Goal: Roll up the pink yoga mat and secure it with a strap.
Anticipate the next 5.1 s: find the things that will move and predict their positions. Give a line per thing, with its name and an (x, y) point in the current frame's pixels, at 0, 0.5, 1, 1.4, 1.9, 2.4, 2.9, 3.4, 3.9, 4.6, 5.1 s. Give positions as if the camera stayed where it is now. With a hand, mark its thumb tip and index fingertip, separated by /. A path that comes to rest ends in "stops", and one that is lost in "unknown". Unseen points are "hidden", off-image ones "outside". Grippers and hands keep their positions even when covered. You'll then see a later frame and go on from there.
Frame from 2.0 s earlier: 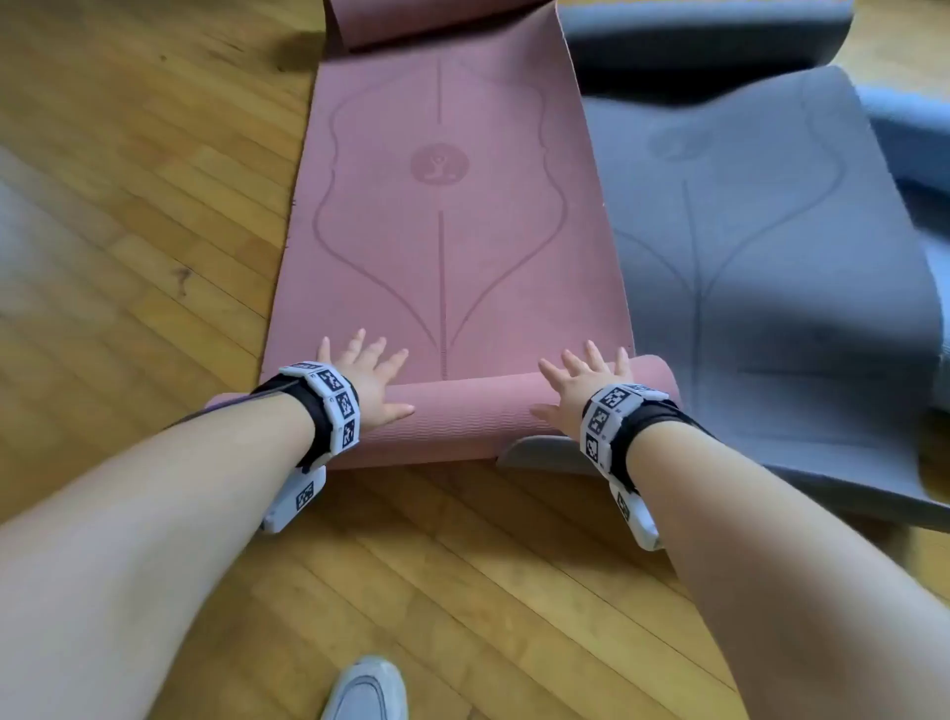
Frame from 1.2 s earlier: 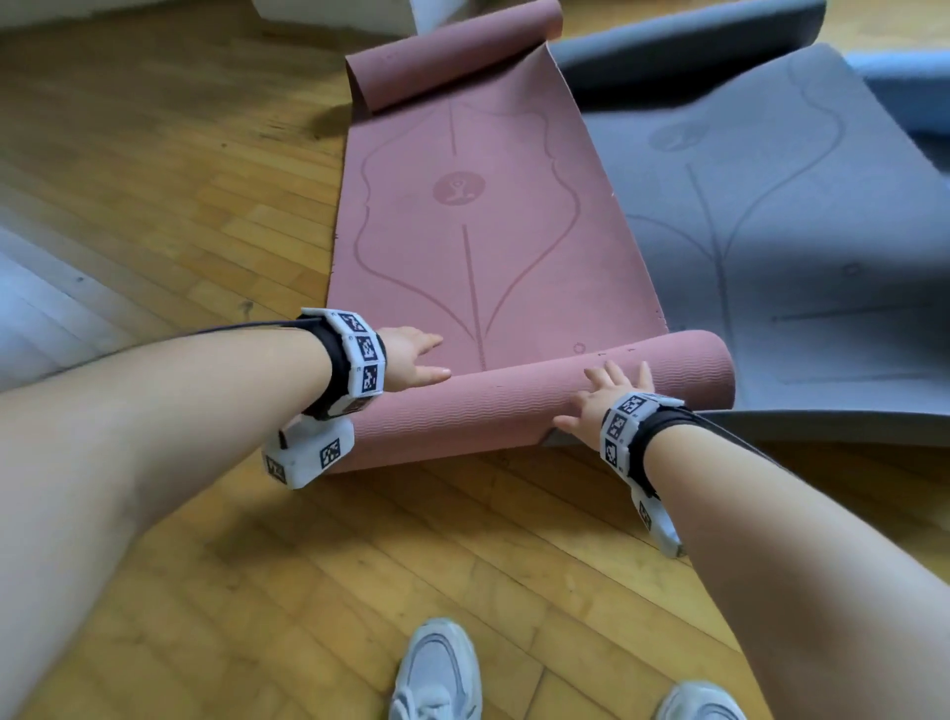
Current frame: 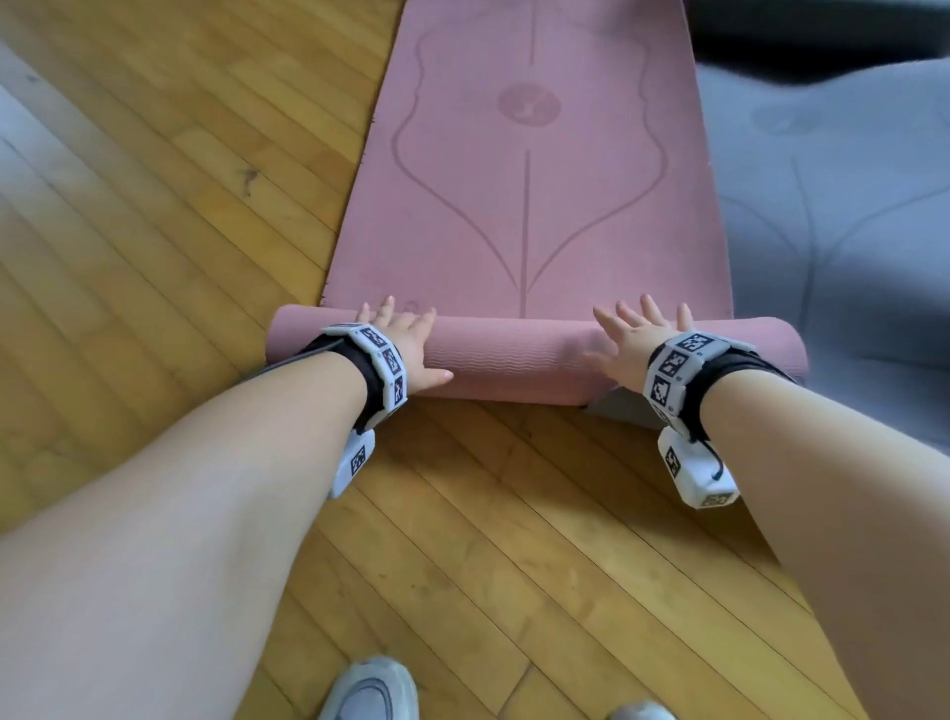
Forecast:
pink yoga mat: (527, 208) (534, 302) (528, 338) (529, 349) (550, 367) (545, 372) (548, 368) (548, 357) (550, 356) (547, 365) (546, 363)
left hand: (448, 369)/(428, 303) (437, 522)/(424, 450) (440, 548)/(441, 475) (408, 512)/(438, 488) (452, 548)/(464, 526) (454, 520)/(454, 508) (456, 512)/(458, 484) (436, 506)/(462, 474) (428, 499)/(454, 478) (447, 527)/(454, 491) (446, 498)/(451, 470)
right hand: (584, 349)/(596, 310) (595, 517)/(602, 459) (600, 580)/(588, 512) (615, 532)/(583, 478) (650, 560)/(630, 534) (632, 529)/(620, 507) (620, 533)/(618, 490) (624, 506)/(619, 471) (658, 520)/(631, 493) (629, 543)/(622, 496) (626, 509)/(624, 479)

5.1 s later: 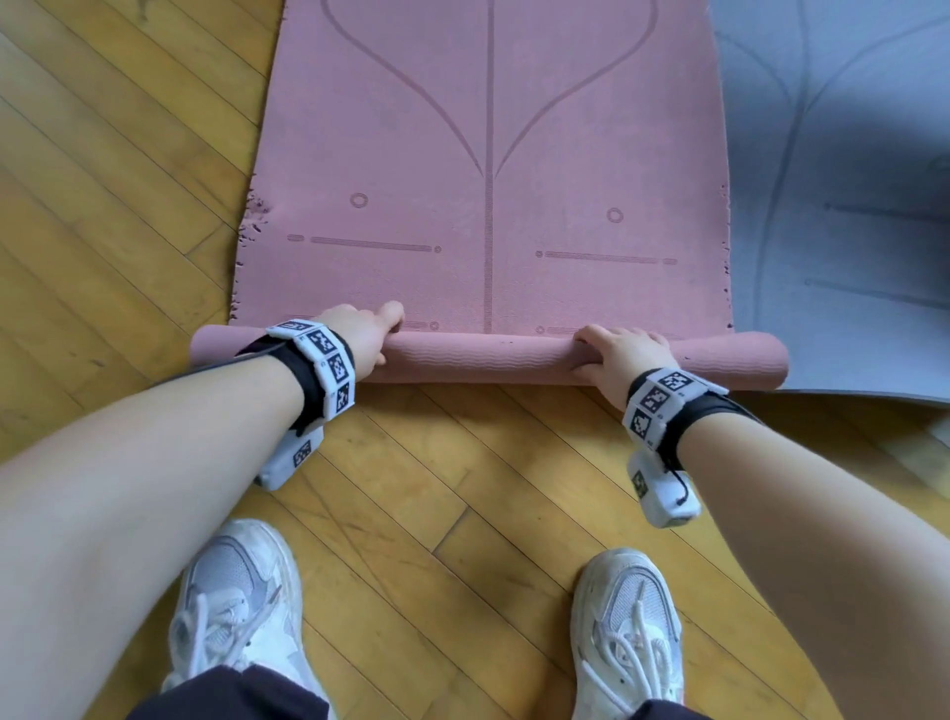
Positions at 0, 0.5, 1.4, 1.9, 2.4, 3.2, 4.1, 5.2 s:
pink yoga mat: (490, 200) (489, 197) (491, 222) (492, 209) (492, 202) (487, 233) (486, 227) (490, 246)
left hand: (383, 351)/(388, 324) (383, 375)/(410, 309) (380, 380)/(401, 358) (378, 357)/(419, 308) (409, 377)/(418, 294) (372, 392)/(414, 345) (420, 399)/(423, 310) (380, 417)/(429, 353)
right hand: (572, 361)/(574, 335) (571, 365)/(564, 319) (581, 391)/(569, 343) (545, 387)/(552, 324) (543, 374)/(547, 303) (567, 404)/(551, 353) (563, 413)/(558, 328) (586, 424)/(561, 358)

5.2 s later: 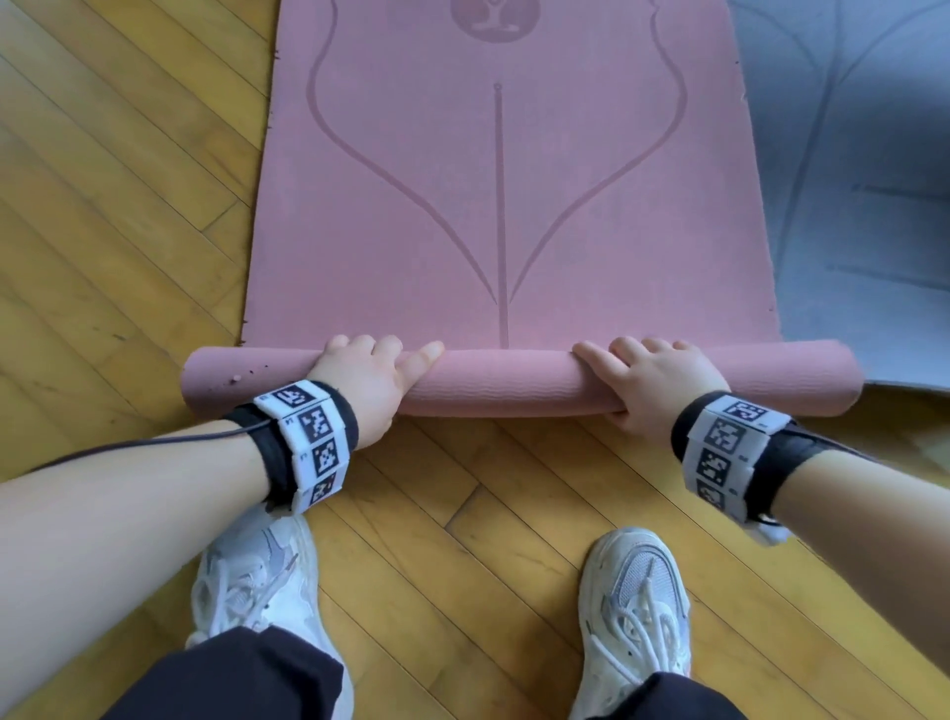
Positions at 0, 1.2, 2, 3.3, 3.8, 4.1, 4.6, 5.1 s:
pink yoga mat: (505, 223) (500, 194) (512, 196) (521, 203) (520, 186) (535, 191) (557, 213) (554, 210)
left hand: (394, 394)/(442, 330) (423, 387)/(449, 296) (393, 328)/(451, 262) (459, 382)/(470, 308) (412, 339)/(468, 278) (417, 345)/(494, 278) (457, 424)/(511, 330) (464, 398)/(508, 314)
right hand: (599, 404)/(574, 337) (564, 410)/(569, 312) (624, 338)/(586, 267) (571, 377)/(562, 289) (581, 348)/(564, 273) (614, 348)/(603, 276) (634, 400)/(603, 301) (581, 400)/(561, 305)

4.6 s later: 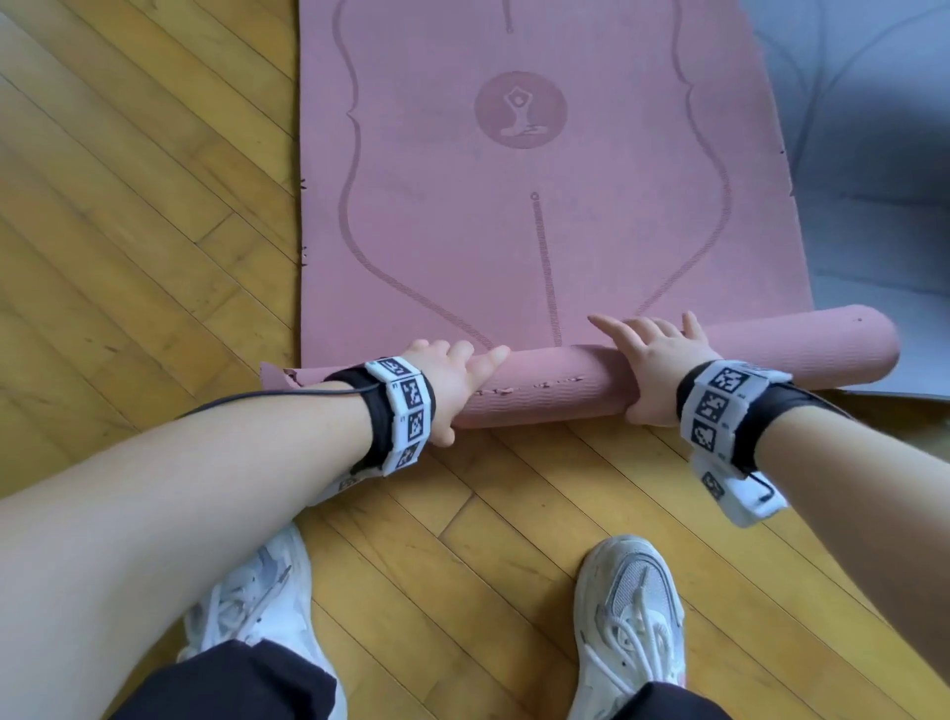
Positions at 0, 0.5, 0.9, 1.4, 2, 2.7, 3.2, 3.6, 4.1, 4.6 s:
pink yoga mat: (546, 223) (543, 219) (542, 216) (544, 203) (559, 182) (547, 219) (543, 212) (542, 205) (545, 205) (518, 225)
left hand: (450, 432)/(503, 338) (456, 406)/(499, 323) (455, 416)/(480, 313) (456, 390)/(476, 300) (430, 359)/(486, 269) (441, 427)/(487, 338) (453, 413)/(482, 312) (449, 388)/(480, 301) (445, 397)/(480, 310) (443, 444)/(474, 334)
right hand: (625, 406)/(593, 308) (573, 407)/(551, 313) (572, 395)/(565, 294) (588, 372)/(575, 273) (624, 333)/(601, 258) (619, 425)/(599, 329) (600, 399)/(594, 300) (598, 389)/(586, 295) (601, 394)/(581, 309) (578, 413)/(551, 345)

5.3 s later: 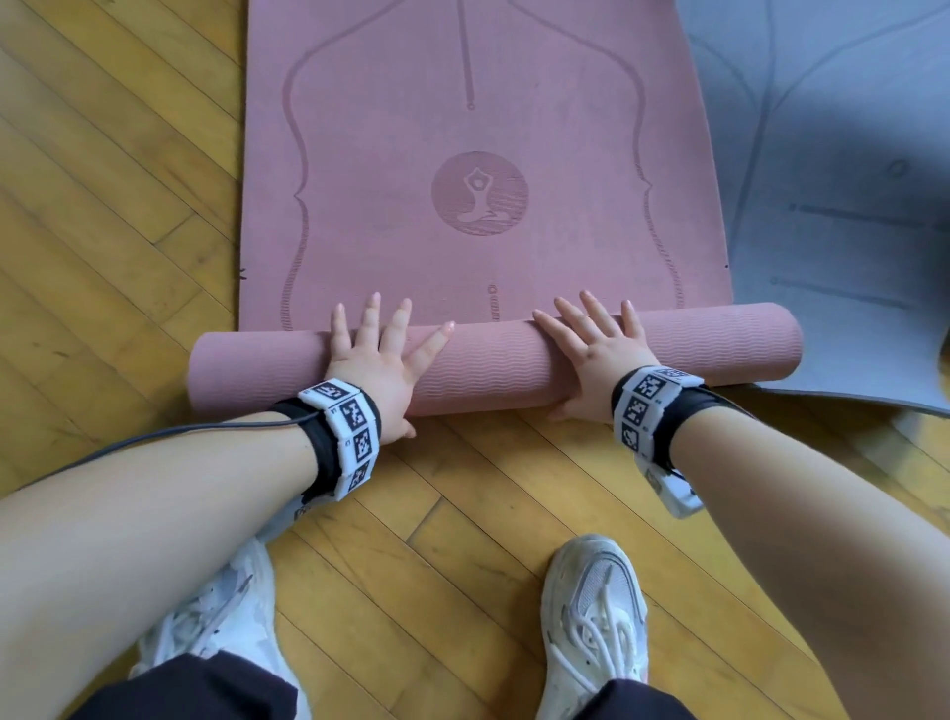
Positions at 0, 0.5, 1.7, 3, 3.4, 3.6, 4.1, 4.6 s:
pink yoga mat: (484, 223) (462, 214) (437, 214) (436, 220) (433, 207) (431, 202) (431, 194) (433, 184)
left hand: (421, 423)/(446, 313) (365, 403)/(409, 306) (412, 366)/(402, 295) (383, 419)/(410, 314) (420, 361)/(415, 299) (420, 344)/(404, 285) (407, 385)/(400, 270) (375, 362)/(399, 260)
right hand: (544, 413)/(536, 304) (536, 395)/(511, 311) (493, 362)/(506, 301) (523, 408)/(503, 321) (496, 371)/(510, 293) (497, 348)/(509, 292) (493, 363)/(509, 277) (525, 361)/(505, 258)

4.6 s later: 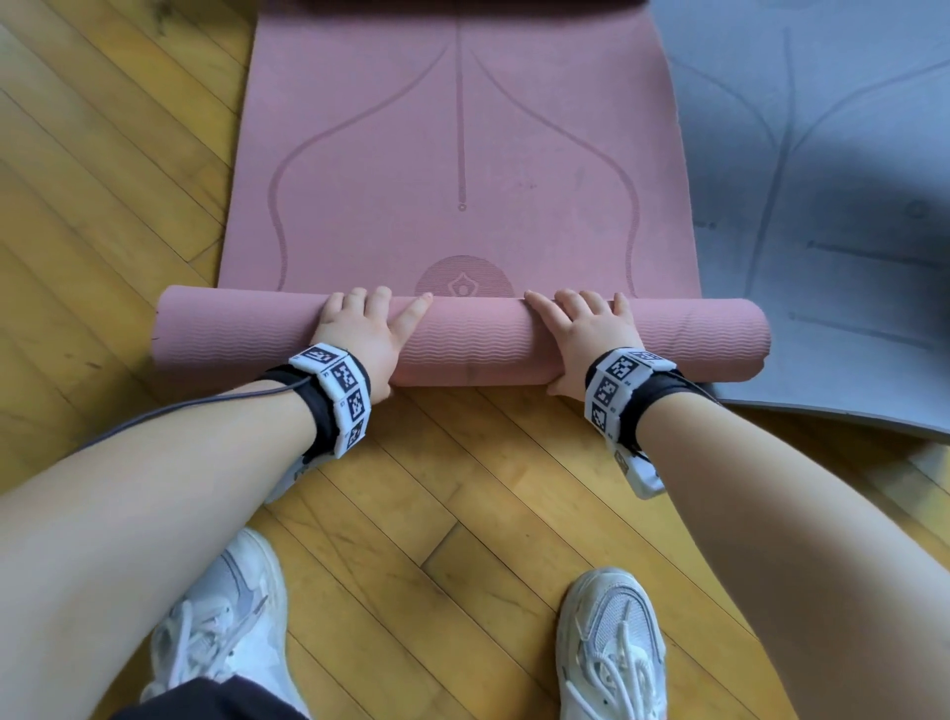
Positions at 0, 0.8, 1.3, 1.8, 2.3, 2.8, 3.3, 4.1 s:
pink yoga mat: (462, 215) (453, 241) (452, 229) (452, 216) (450, 203) (452, 197) (447, 234) (446, 218)
left hand: (397, 386)/(425, 286) (393, 444)/(418, 336) (416, 365)/(413, 311) (414, 358)/(405, 294) (418, 351)/(403, 281) (382, 368)/(408, 268) (385, 433)/(405, 325) (427, 370)/(412, 295)
right hand: (545, 389)/(528, 287) (511, 417)/(518, 346) (511, 376)/(521, 311) (514, 349)/(514, 301) (500, 346)/(505, 293) (533, 366)/(519, 276) (531, 423)/(515, 326) (509, 385)/(518, 317)

